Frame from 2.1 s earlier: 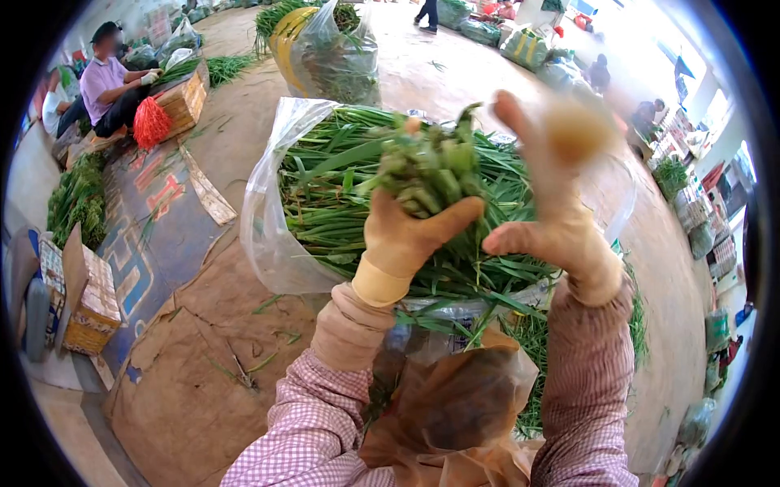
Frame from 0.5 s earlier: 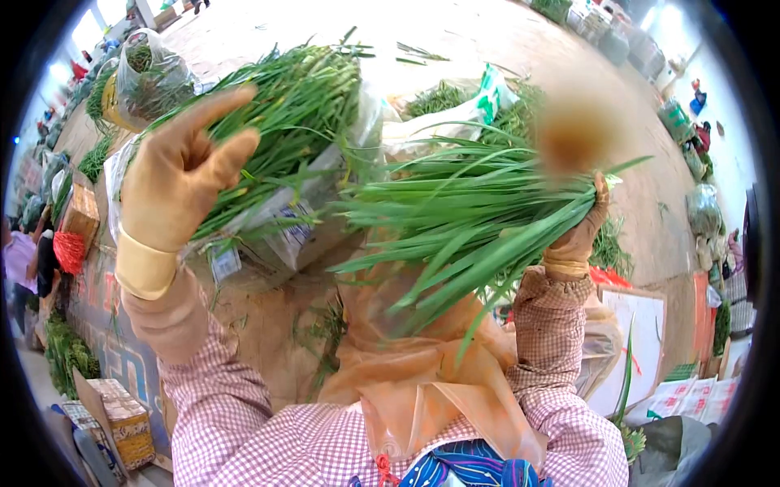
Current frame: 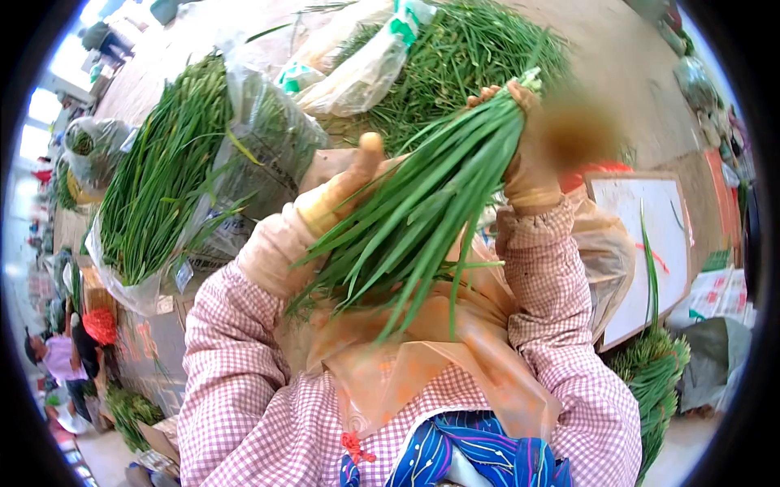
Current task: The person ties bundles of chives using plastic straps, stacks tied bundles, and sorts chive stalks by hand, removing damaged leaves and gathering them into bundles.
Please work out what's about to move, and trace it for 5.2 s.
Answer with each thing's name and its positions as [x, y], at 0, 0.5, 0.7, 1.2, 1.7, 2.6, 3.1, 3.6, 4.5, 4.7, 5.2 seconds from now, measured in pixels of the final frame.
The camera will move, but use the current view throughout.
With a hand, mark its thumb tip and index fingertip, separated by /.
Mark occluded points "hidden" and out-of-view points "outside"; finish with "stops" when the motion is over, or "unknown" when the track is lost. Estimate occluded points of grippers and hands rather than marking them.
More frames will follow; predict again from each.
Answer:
bunch of green chives: [427, 195] [442, 193] [443, 192] [389, 177] [395, 178] [398, 170] [377, 171] [361, 181] hidden hidden hidden
single chive stalk: hidden [478, 252] [479, 241] [403, 233] [437, 198] [486, 196] [650, 252] stops
left hand: [406, 184]/[436, 158] [438, 237]/[458, 214] [452, 240]/[463, 228] [398, 226]/[403, 225] [397, 232]/[404, 226] [392, 235]/[390, 234] [344, 235]/[345, 237] [309, 252]/[335, 246] unknown
right hand: [516, 86]/[505, 90] [478, 88]/[474, 95] [468, 91]/[461, 97] [492, 143]/[487, 137] [453, 160]/[445, 174] [517, 168]/[491, 181] [651, 221]/[658, 217] [579, 145]/[578, 129] [438, 74]/[429, 85] [499, 80]/[489, 82] [487, 93]/[487, 96]

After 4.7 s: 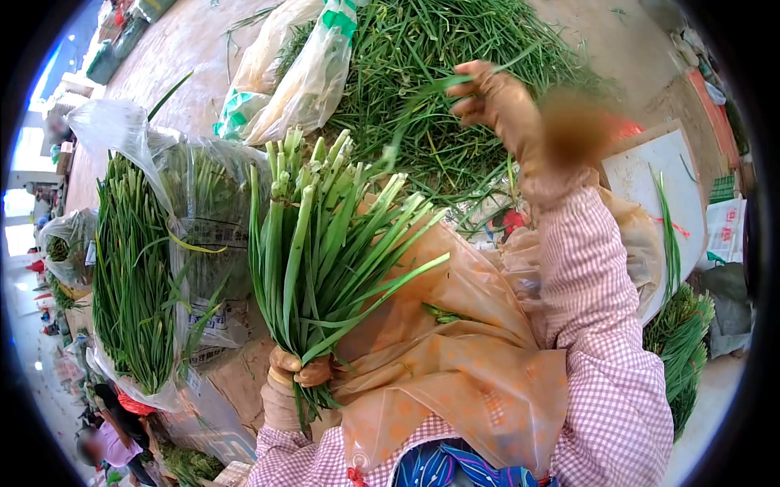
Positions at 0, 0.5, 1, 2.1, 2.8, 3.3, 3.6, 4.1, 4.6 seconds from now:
bunch of green chives: hidden hidden hidden [317, 269] [321, 266] [323, 265] [329, 267] stops
right hand: [469, 66]/[457, 69] [458, 86]/[457, 87] [355, 216]/[340, 204] [415, 219]/[406, 212] [403, 232]/[394, 228] [406, 237]/[391, 218] [399, 233]/[388, 220] [475, 160]/[489, 137] [481, 141]/[473, 147]

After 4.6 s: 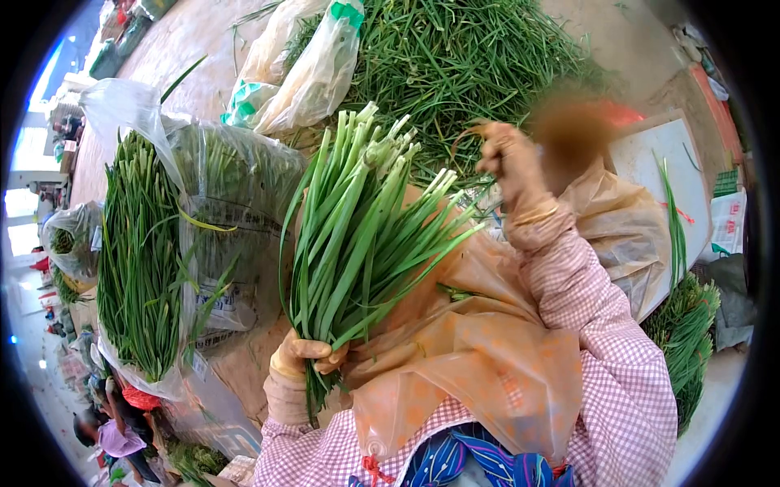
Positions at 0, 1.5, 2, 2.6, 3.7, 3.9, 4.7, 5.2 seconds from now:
bunch of green chives: [347, 243] [341, 241] [344, 245] [406, 171] [339, 240] [333, 255] [338, 247] [342, 248]
left hand: [323, 350]/[345, 322] [316, 344]/[340, 326] [323, 352]/[343, 338] [449, 224]/[422, 187] [329, 356]/[334, 310] [321, 366]/[331, 328] [324, 356]/[337, 321] [324, 356]/[340, 328]
right hand: [490, 121]/[482, 128] [602, 96]/[576, 84] [613, 94]/[589, 80] [443, 196]/[415, 188] [457, 164]/[462, 133] [402, 169]/[401, 167] [402, 168]/[407, 157] [395, 184]/[396, 169]

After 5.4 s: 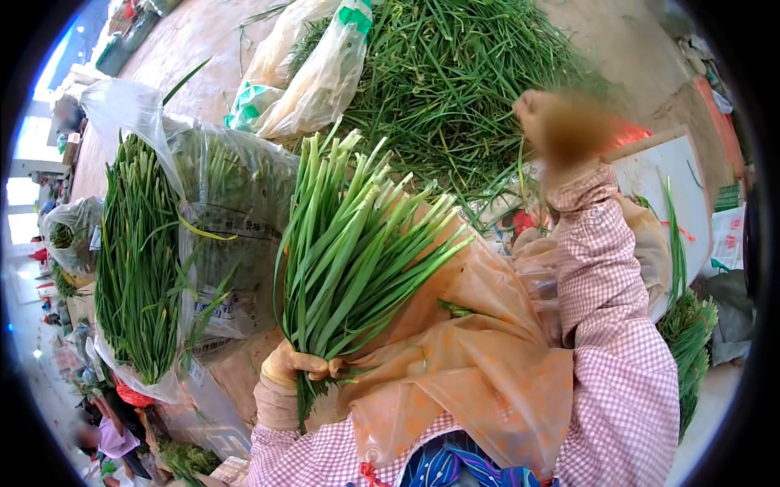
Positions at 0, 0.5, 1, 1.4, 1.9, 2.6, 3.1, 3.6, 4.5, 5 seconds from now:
left hand: [320, 369]/[337, 343] [322, 367]/[338, 338] [323, 366]/[338, 341] [322, 368]/[340, 337] [320, 365]/[339, 333] [326, 364]/[342, 327] [325, 366]/[345, 334] [325, 364]/[342, 331] [327, 370]/[345, 335] [337, 367]/[351, 338]
right hand: [512, 106]/[517, 113] [402, 150]/[396, 157] [493, 84]/[482, 90] [421, 204]/[424, 198] [432, 182]/[422, 168] [456, 185]/[460, 208] [453, 194]/[447, 207] [443, 247]/[453, 245] [579, 180]/[577, 175] [386, 349]/[374, 320]

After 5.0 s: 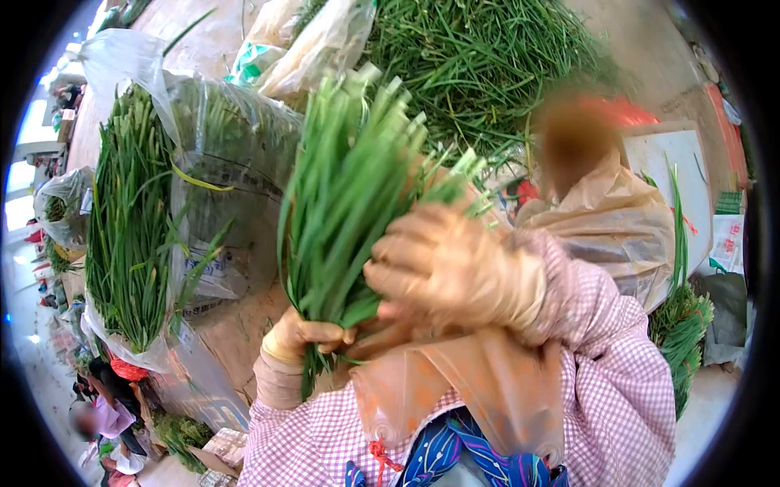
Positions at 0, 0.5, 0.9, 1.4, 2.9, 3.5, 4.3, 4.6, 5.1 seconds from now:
bunch of green chives: [347, 213] [363, 226] [373, 223] [374, 232] [390, 240] [389, 246] [397, 240] [390, 246] [391, 238]
left hand: [336, 328]/[351, 297] [340, 336]/[353, 302] [343, 336]/[354, 299] [349, 341]/[356, 291] [349, 340]/[357, 320] [351, 343]/[356, 319] [348, 341]/[356, 318] [353, 341]/[358, 304] [350, 347]/[354, 307]
right hand: [393, 305]/[382, 271] [494, 68]/[485, 71] [422, 121]/[436, 112] [455, 164]/[447, 154] [458, 71]/[452, 66] [434, 202]/[438, 189] [460, 74]/[460, 64] [440, 111]/[440, 122] [437, 145]/[429, 149]

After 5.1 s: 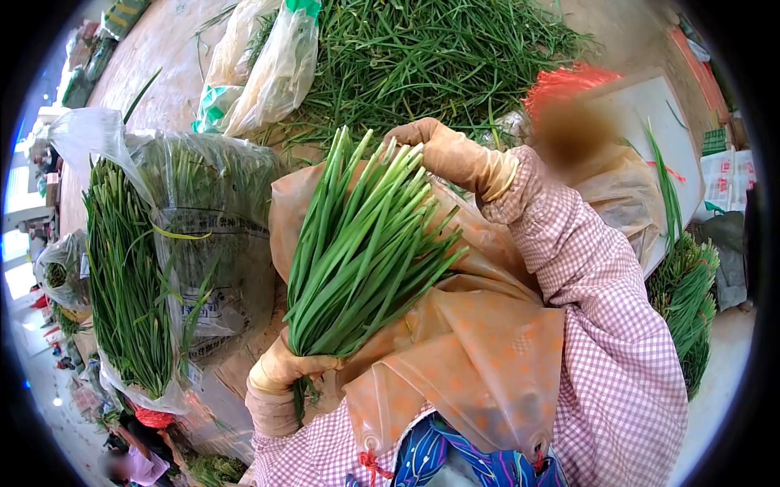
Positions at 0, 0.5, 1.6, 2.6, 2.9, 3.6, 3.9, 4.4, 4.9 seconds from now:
bunch of green chives: [360, 256] [360, 254] [354, 255] [350, 255] [316, 149] [376, 248] [371, 246] [372, 252] [377, 253]
left hand: [337, 365]/[337, 326] [340, 366]/[338, 323] [336, 366]/[344, 327] [321, 355]/[333, 303] [286, 251]/[284, 201] [318, 332]/[294, 277] [340, 328]/[293, 281] [321, 332]/[301, 289] [320, 333]/[310, 286]
right hand: [382, 158]/[377, 163] [398, 113]/[391, 115] [394, 147]/[384, 157] [509, 63]/[494, 63] [474, 139]/[450, 135] [428, 114]/[356, 130] [512, 83]/[484, 93] [490, 206]/[482, 217] [361, 66]/[358, 51]

